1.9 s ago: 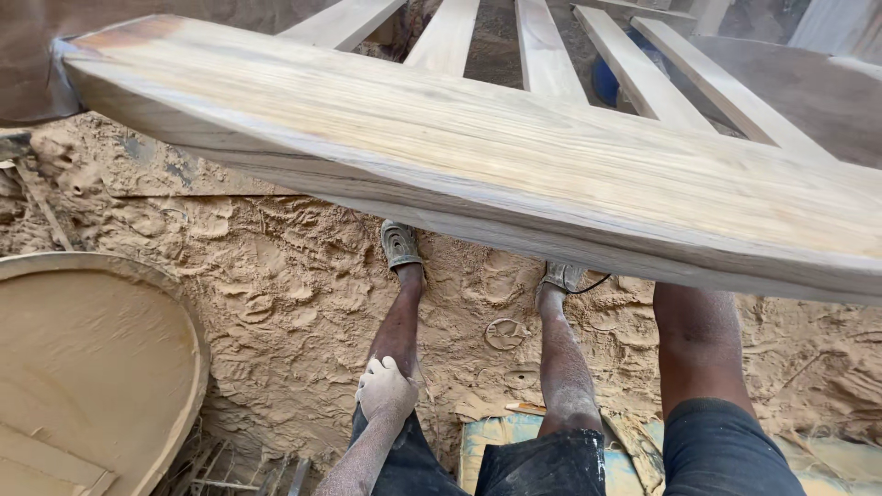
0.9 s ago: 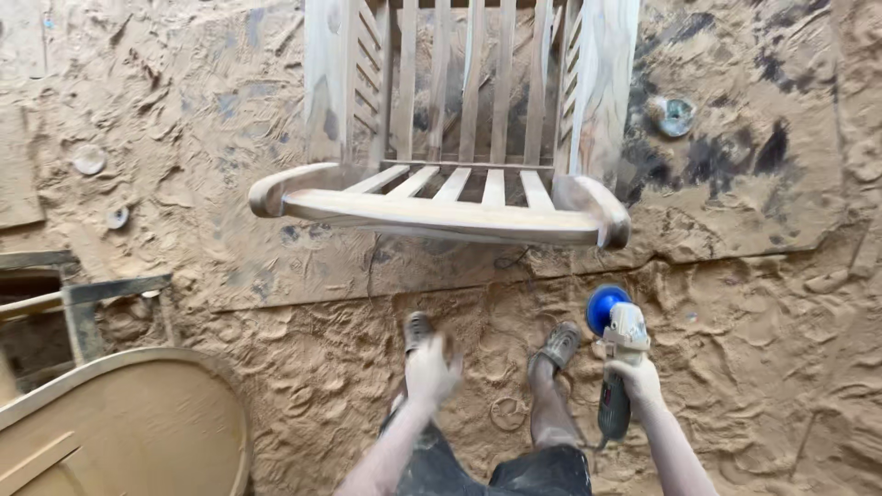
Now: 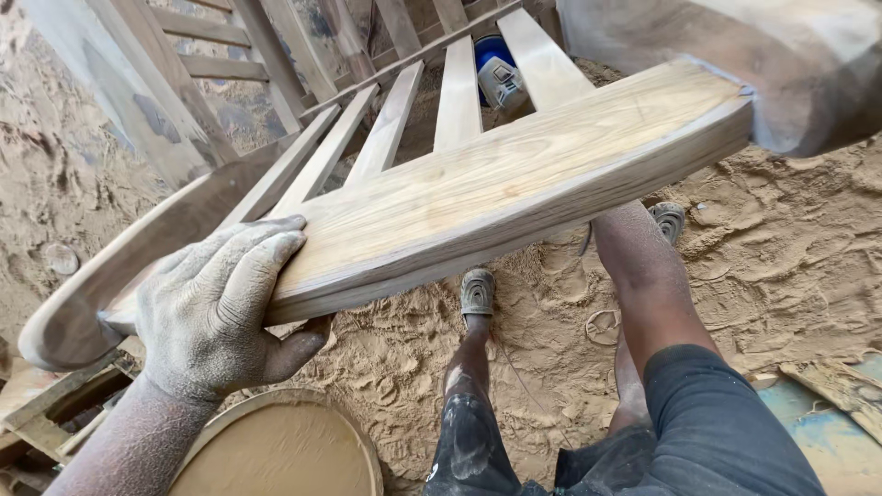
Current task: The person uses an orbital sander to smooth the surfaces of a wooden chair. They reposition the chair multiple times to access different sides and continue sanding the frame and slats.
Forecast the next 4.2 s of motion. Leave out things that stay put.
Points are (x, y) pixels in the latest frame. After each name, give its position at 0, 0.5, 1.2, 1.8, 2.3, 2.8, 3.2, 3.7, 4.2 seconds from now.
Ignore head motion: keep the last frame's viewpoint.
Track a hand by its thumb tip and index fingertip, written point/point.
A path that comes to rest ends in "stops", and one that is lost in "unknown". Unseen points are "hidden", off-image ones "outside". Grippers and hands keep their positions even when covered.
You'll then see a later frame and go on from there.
corded sander with blue disc: (502, 83) (529, 67) outside hidden hidden hidden hidden hidden outside
slatted wooden armchair: (393, 124) (388, 96) outside outside outside stops
left hand: (323, 311)/(295, 232) (316, 300)/(292, 230) (282, 253)/(285, 178) (307, 268)/(280, 193) unknown
right hand: (554, 153)/(575, 126) (549, 143)/(569, 120) outside unknown

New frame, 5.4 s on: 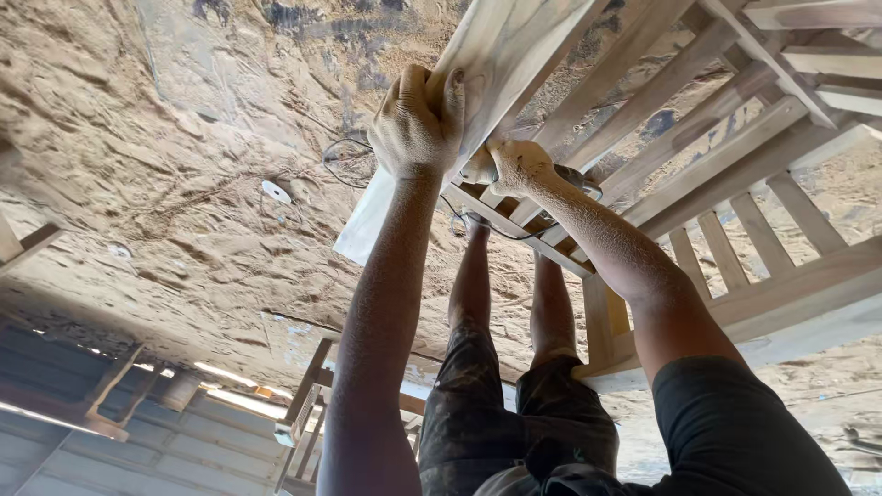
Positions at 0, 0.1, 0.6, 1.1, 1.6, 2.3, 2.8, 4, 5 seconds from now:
corded sander with blue disc: (503, 165) (505, 165) (546, 136) (551, 136) (524, 160) (601, 73) (643, 7) (613, 37) (618, 24)
slatted wooden armchair: (661, 152) (662, 150) (649, 162) (643, 159) (636, 159) (658, 144) (657, 143) (654, 129) (708, 115)
left hand: (451, 69)/(435, 92) (453, 72)/(434, 94) (454, 70)/(433, 91) (454, 69)/(435, 89) (452, 73)/(434, 92) (442, 74)/(426, 97) (433, 77)/(416, 101) (428, 72)/(412, 95) (421, 68)/(403, 98)
right hand: (499, 189)/(496, 145) (502, 187)/(498, 148) (542, 162)/(540, 129) (545, 169)/(546, 128) (515, 182)/(517, 150) (596, 105)/(600, 64) (641, 67)/(650, 15) (598, 81)/(615, 31) (585, 50)/(606, 24)

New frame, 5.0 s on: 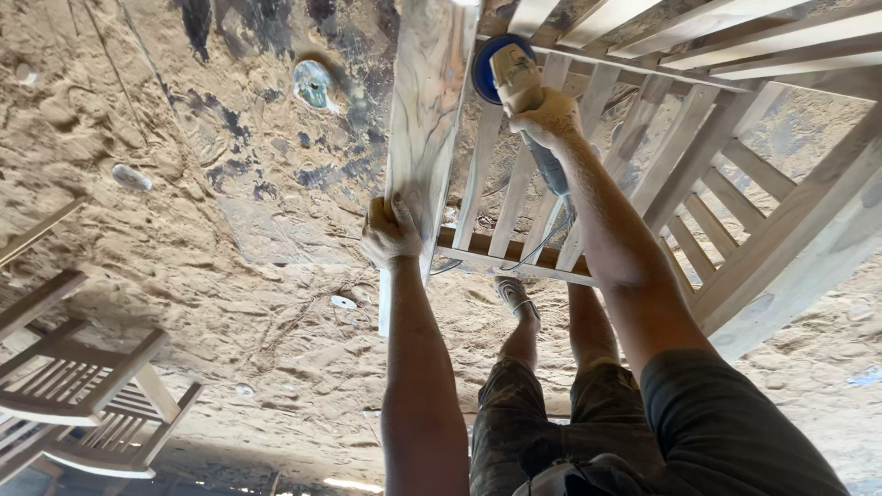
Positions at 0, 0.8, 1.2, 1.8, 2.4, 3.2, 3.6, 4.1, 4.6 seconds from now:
corded sander with blue disc: (525, 103) (663, 141) (532, 108) (674, 140) (656, 139) (666, 140) (699, 153) (704, 150) (680, 159)
slatted wooden armchair: (606, 145) (589, 143) (587, 138) (584, 140) (580, 141) (580, 140) (582, 141) (583, 144) (576, 146)
left hand: (395, 193)/(394, 214) (394, 191)/(392, 208) (391, 188)/(390, 205) (385, 184)/(381, 200) (384, 183)/(379, 198) (382, 180)/(378, 193) (382, 179)/(379, 194) (377, 178)/(376, 182) (379, 175)/(377, 190)
right hand: (508, 131)/(518, 105) (632, 155)/(644, 145) (514, 135)/(527, 112) (649, 161)/(666, 144) (631, 164)/(643, 146) (641, 160)/(650, 147) (669, 161)/(681, 153) (674, 160)/(686, 149) (653, 157)/(665, 150)

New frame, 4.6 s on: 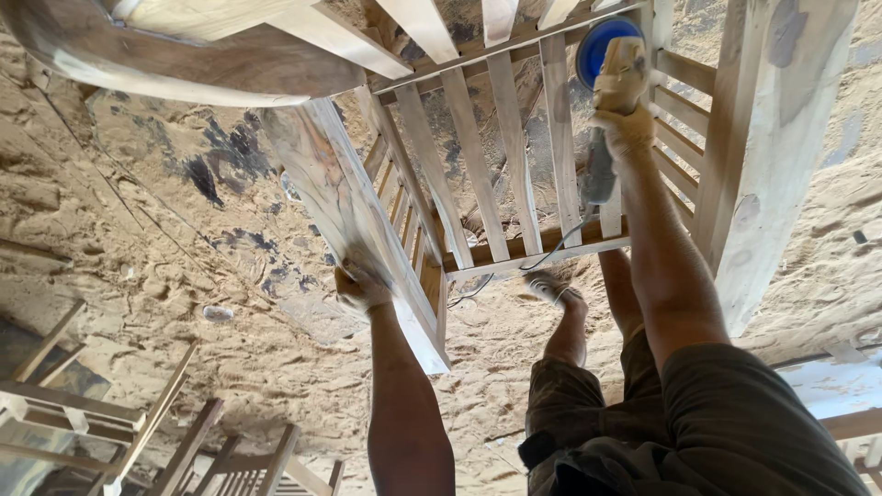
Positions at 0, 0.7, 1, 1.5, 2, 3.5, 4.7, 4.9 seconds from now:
corded sander with blue disc: (616, 99) (613, 130) (617, 192) (612, 245) (555, 153) (443, 129) (454, 147) (447, 132)
slatted wooden armchair: (510, 138) (501, 146) (497, 167) (496, 159) (523, 166) (490, 152) (494, 201) (489, 202)
left hand: (340, 253)/(354, 262) (331, 246)/(344, 247) (322, 239)/(339, 246) (323, 233)/(340, 243) (338, 245)/(353, 250) (357, 243)/(372, 260) (365, 231)/(374, 243) (366, 234)/(374, 245)
right hand: (586, 112)/(599, 97) (590, 129)/(602, 123) (598, 188)/(606, 178) (595, 234)/(605, 225) (534, 173)/(548, 143) (441, 162)/(443, 131) (447, 180)/(450, 151) (441, 164)/(445, 137)

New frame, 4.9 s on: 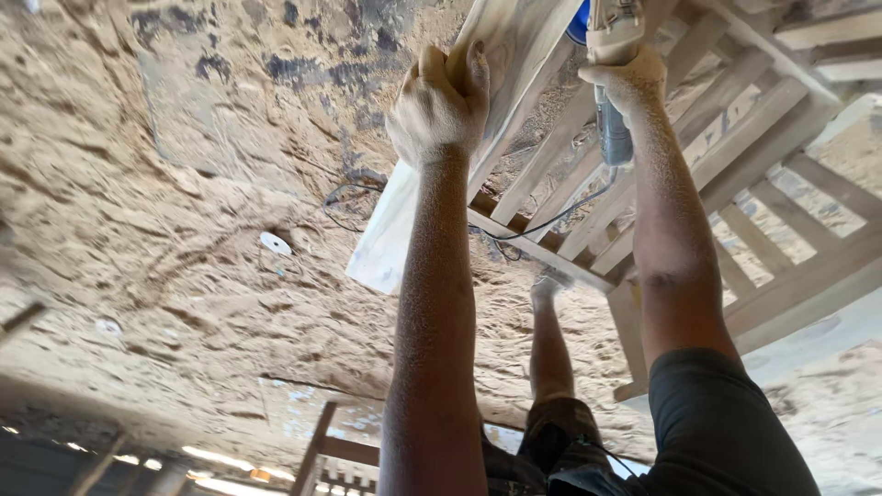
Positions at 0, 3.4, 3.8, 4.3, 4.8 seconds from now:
corded sander with blue disc: (613, 48) (514, 203) (615, 83) (546, 160) (648, 72)
slatted wooden armchair: (648, 152) hidden (607, 177) (653, 159) (649, 150)
right hand: (573, 75)/(597, 53) (520, 221)/(526, 186) (580, 100)/(600, 67) (548, 185)/(555, 150) (622, 87)/(638, 67)

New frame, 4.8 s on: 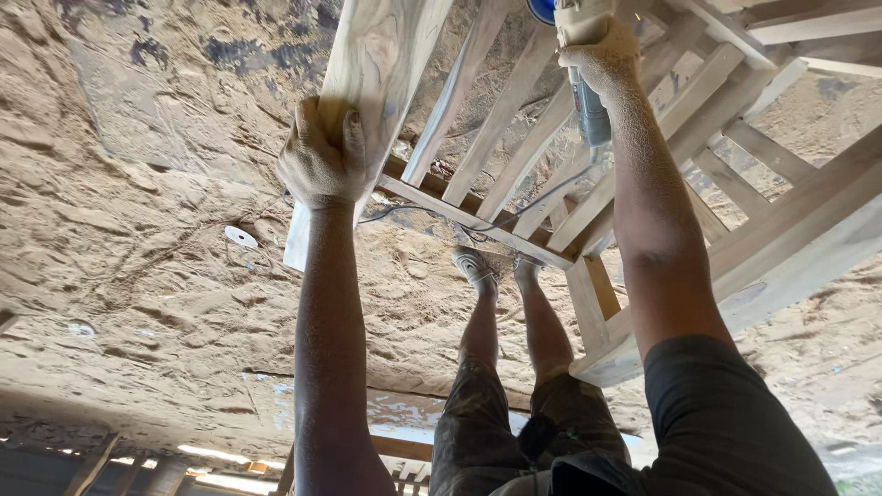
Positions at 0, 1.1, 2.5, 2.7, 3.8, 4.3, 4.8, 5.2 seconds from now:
corded sander with blue disc: (586, 41) (526, 160) (574, 135) (594, 104) (550, 145) (499, 213) (565, 143) (572, 124)
slatted wooden armchair: (579, 124) (561, 146) (515, 167) (511, 171) hidden hidden (511, 186) (529, 177)
right hand: (560, 58)/(576, 36) (527, 182)/(539, 160) (561, 160)/(572, 136) (571, 119)/(595, 89) (534, 166)/(555, 136) (500, 234)/(512, 205) (547, 167)/(571, 131) (550, 155)/(573, 115)

